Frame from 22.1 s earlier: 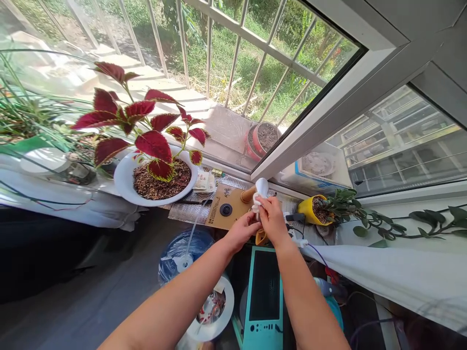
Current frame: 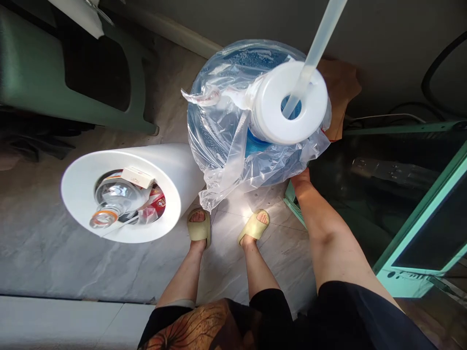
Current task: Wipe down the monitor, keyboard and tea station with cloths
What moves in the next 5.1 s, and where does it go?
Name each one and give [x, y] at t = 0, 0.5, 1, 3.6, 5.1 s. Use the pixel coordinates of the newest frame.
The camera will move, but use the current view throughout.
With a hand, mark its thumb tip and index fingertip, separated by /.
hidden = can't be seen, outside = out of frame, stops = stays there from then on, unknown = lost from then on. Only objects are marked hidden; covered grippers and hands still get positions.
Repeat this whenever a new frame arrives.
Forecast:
white wiping cloth: hidden hidden [283, 210] hidden [353, 331]
left hand: [204, 222]/[201, 214] [205, 222]/[201, 212] [207, 222]/[206, 210] [200, 227]/[204, 217] [361, 250]/[345, 215]

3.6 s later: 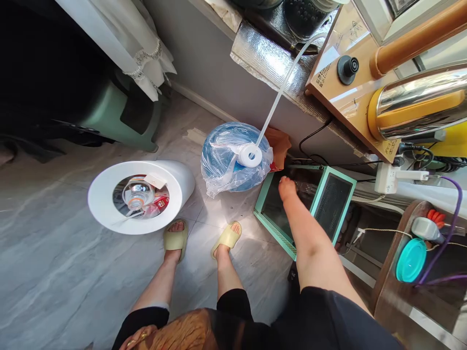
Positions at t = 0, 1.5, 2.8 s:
left hand: [183, 233]/[186, 224] [287, 223]/[282, 208] [316, 188]/[305, 174]
right hand: [280, 186]/[281, 183] [292, 299]/[290, 283] unknown

